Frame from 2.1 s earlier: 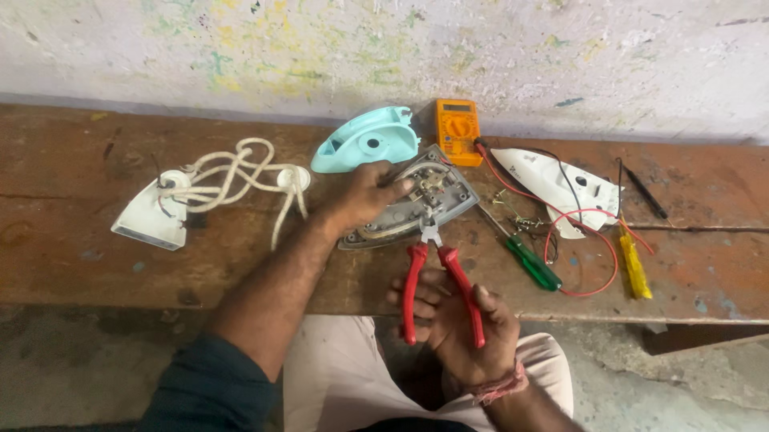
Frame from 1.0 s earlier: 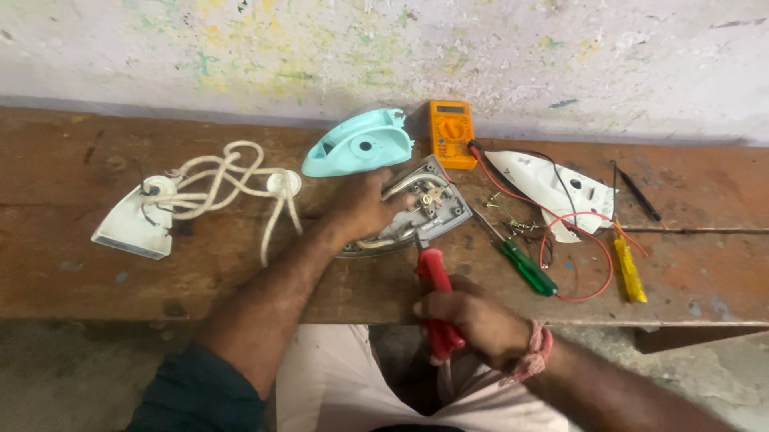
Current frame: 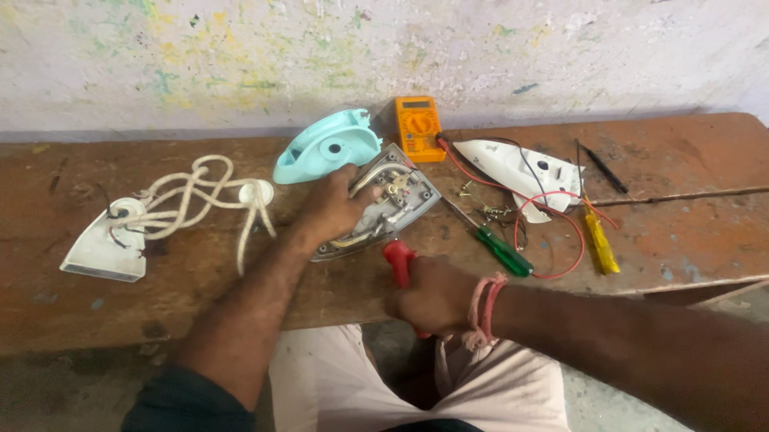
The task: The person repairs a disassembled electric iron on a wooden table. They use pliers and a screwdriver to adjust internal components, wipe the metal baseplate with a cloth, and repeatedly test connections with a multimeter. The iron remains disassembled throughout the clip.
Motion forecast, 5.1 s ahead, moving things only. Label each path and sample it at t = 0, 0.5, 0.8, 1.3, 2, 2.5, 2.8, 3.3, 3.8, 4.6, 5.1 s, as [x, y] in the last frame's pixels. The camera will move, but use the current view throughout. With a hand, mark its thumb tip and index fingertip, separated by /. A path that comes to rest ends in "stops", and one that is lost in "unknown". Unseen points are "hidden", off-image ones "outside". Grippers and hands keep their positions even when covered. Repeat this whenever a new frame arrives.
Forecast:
red-handled pliers: [402, 266] [396, 267] [406, 269] [454, 262] [449, 257] [454, 260] [543, 230] [631, 215] [635, 223] stops
metal iron baseplate: [382, 205] [388, 211] [387, 214] [387, 218] [383, 223] [384, 225] [383, 224] [383, 223] [385, 224] [382, 223] [378, 230]
green-handled screwdriver: [496, 246] [496, 246] [496, 246] [496, 246] [496, 246] [496, 246] [496, 246] [496, 246] [496, 246] [484, 237] [470, 261]
left hand: [381, 189]/[364, 183] [385, 199]/[370, 187] [387, 201]/[368, 194] [386, 205]/[371, 190] [384, 211]/[371, 193] [383, 213]/[369, 198] [381, 212]/[371, 198] [381, 211]/[373, 200] stops
right hand: [393, 304]/[419, 319] [401, 329]/[385, 275] [411, 325]/[420, 280] [466, 319]/[461, 274] [484, 295]/[442, 250] [485, 297]/[449, 252] [538, 261]/[538, 234] [618, 231]/[639, 214] [509, 261]/[509, 235] [491, 250]/[484, 231] [484, 273]/[471, 253]

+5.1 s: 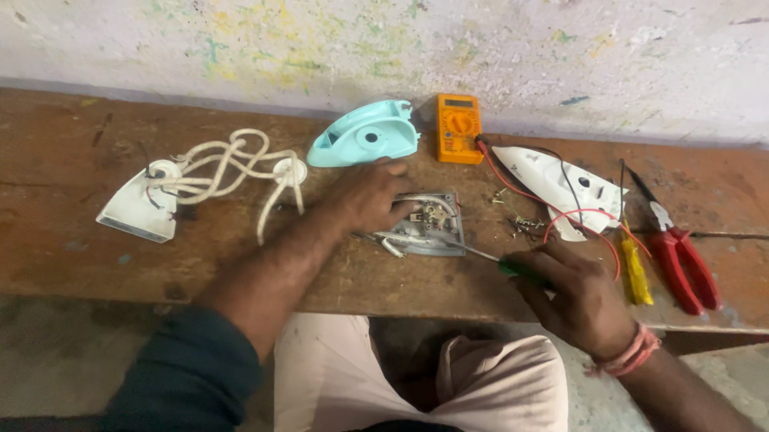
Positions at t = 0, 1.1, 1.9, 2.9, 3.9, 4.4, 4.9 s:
green-handled screwdriver: [514, 269] [474, 229] [480, 231] [480, 231] [479, 236] stops
right hand: [521, 282]/[510, 260] [490, 252]/[466, 227] [486, 252]/[487, 229] [482, 254]/[483, 233] [470, 249]/[485, 245] [488, 246]/[485, 227] [478, 250]/[486, 236]

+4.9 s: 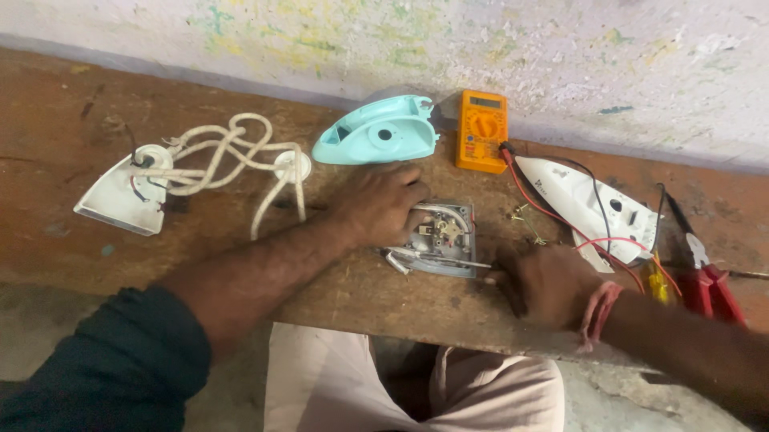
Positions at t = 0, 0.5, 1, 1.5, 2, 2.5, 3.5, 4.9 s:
green-handled screwdriver: [499, 268] [497, 264] [490, 255] [498, 270] [491, 266] [487, 268] [557, 292] [557, 292]
yellow-handled screwdriver: [658, 284] [658, 284] [658, 284] [658, 284] [658, 284] [658, 284] [672, 297] [496, 309]
left hand: [420, 218]/[420, 200] [424, 220]/[420, 200] [421, 217]/[420, 198] [425, 221]/[420, 201] [422, 222]/[419, 198] [419, 217]/[418, 198] [426, 223]/[416, 194] [394, 204]/[406, 197]
right hand: [493, 281]/[503, 265] [503, 280]/[507, 261] [501, 281]/[506, 257] [501, 287]/[503, 264] [488, 284]/[494, 259] [485, 272]/[499, 279] [661, 303]/[680, 285] [514, 338]/[497, 310]

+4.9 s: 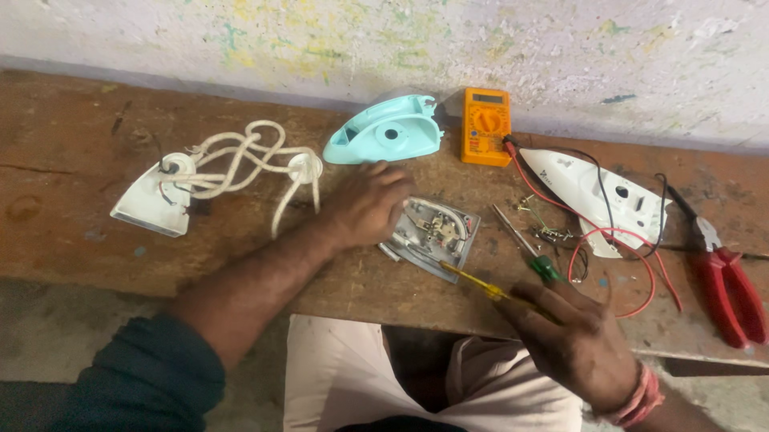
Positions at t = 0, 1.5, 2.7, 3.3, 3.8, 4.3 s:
yellow-handled screwdriver: [499, 295] [483, 273] [516, 291] [541, 308] [572, 283] [455, 193]
pale yellow cloth: hidden hidden [718, 296] [689, 272] outside [665, 378]
left hand: [401, 201]/[413, 194] [399, 202]/[408, 187] [440, 275]/[437, 249] [450, 281]/[469, 250] [527, 275]/[530, 262] [421, 254]/[435, 180]
right hand: [522, 324]/[503, 298] [520, 304]/[491, 281] [511, 291]/[518, 286] [689, 285]/[725, 274] outside [743, 378]/[765, 371]

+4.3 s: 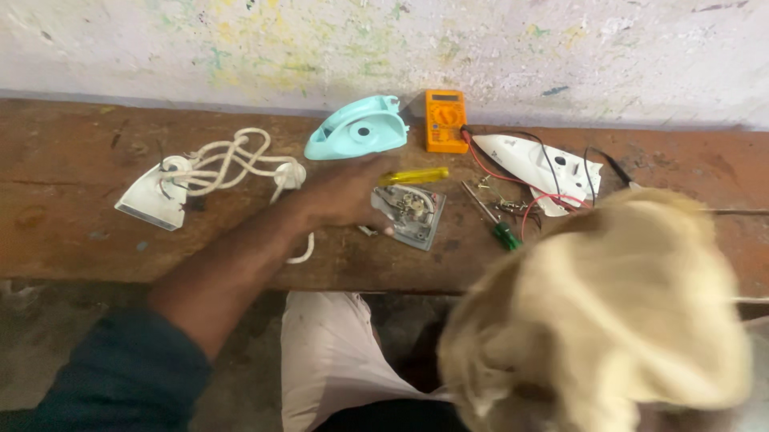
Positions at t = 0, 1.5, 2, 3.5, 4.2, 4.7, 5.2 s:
red-handled pliers: [656, 231] [656, 231] [656, 231] [658, 238] [636, 293] [536, 318] [536, 327]
metal iron baseplate: [394, 214] [411, 154] [402, 216] [374, 191] stops
yellow-handled screwdriver: [412, 176] [441, 109] [436, 190] [519, 246] [495, 249] [489, 262] [486, 266]
pale yellow cloth: [601, 318] [422, 249] [422, 258] stops
left hand: [388, 231]/[395, 167] [405, 196]/[411, 115] [389, 249]/[422, 177] [493, 255]/[495, 220] [477, 263]/[467, 240] [467, 268]/[454, 249] [467, 269]/[450, 253]
right hand: [655, 305]/[674, 299] [397, 240]/[408, 183] [409, 311]/[419, 265] [640, 263]/[664, 255] [620, 304]/[624, 281] [506, 348]/[526, 307] [512, 354]/[543, 299]

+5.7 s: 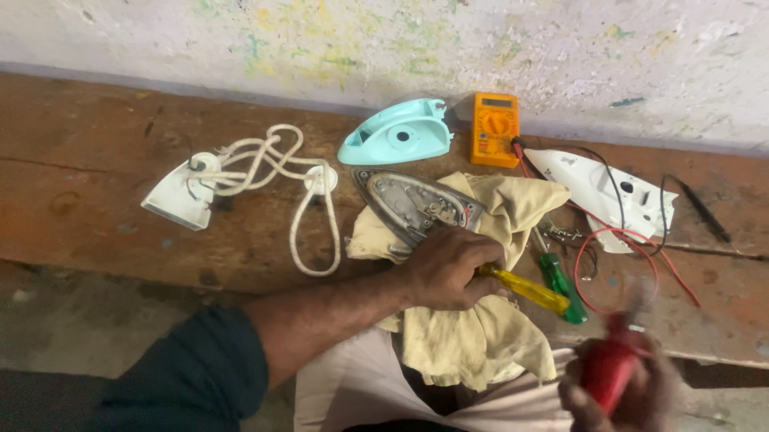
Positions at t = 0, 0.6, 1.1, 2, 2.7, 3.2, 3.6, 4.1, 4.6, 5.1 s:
red-handled pliers: [613, 360] [684, 390] [697, 387] [604, 363] [607, 338] [660, 350] [664, 327] [682, 325] [735, 344] [556, 323]
yellow-handled screwdriver: [529, 290] [523, 293] [521, 295] [543, 277] [546, 274] [546, 266] [544, 262] [534, 256] [535, 257] [524, 260]
left hand: [508, 298]/[493, 274] [496, 293]/[483, 273] [495, 294]/[483, 274] [527, 283]/[508, 269] [527, 288]/[510, 262] [517, 276]/[512, 248] [510, 271]/[508, 246] [504, 261]/[499, 244] [499, 261]/[493, 241] [497, 266]/[493, 246]
right hand: [581, 397]/[649, 349] [623, 403]/[685, 344] [635, 384]/[680, 332] [578, 396]/[619, 335] [593, 375]/[612, 306] [643, 386]/[663, 322] [637, 369]/[664, 312] [645, 355]/[690, 298] [689, 351]/[742, 311] [534, 354]/[569, 291]

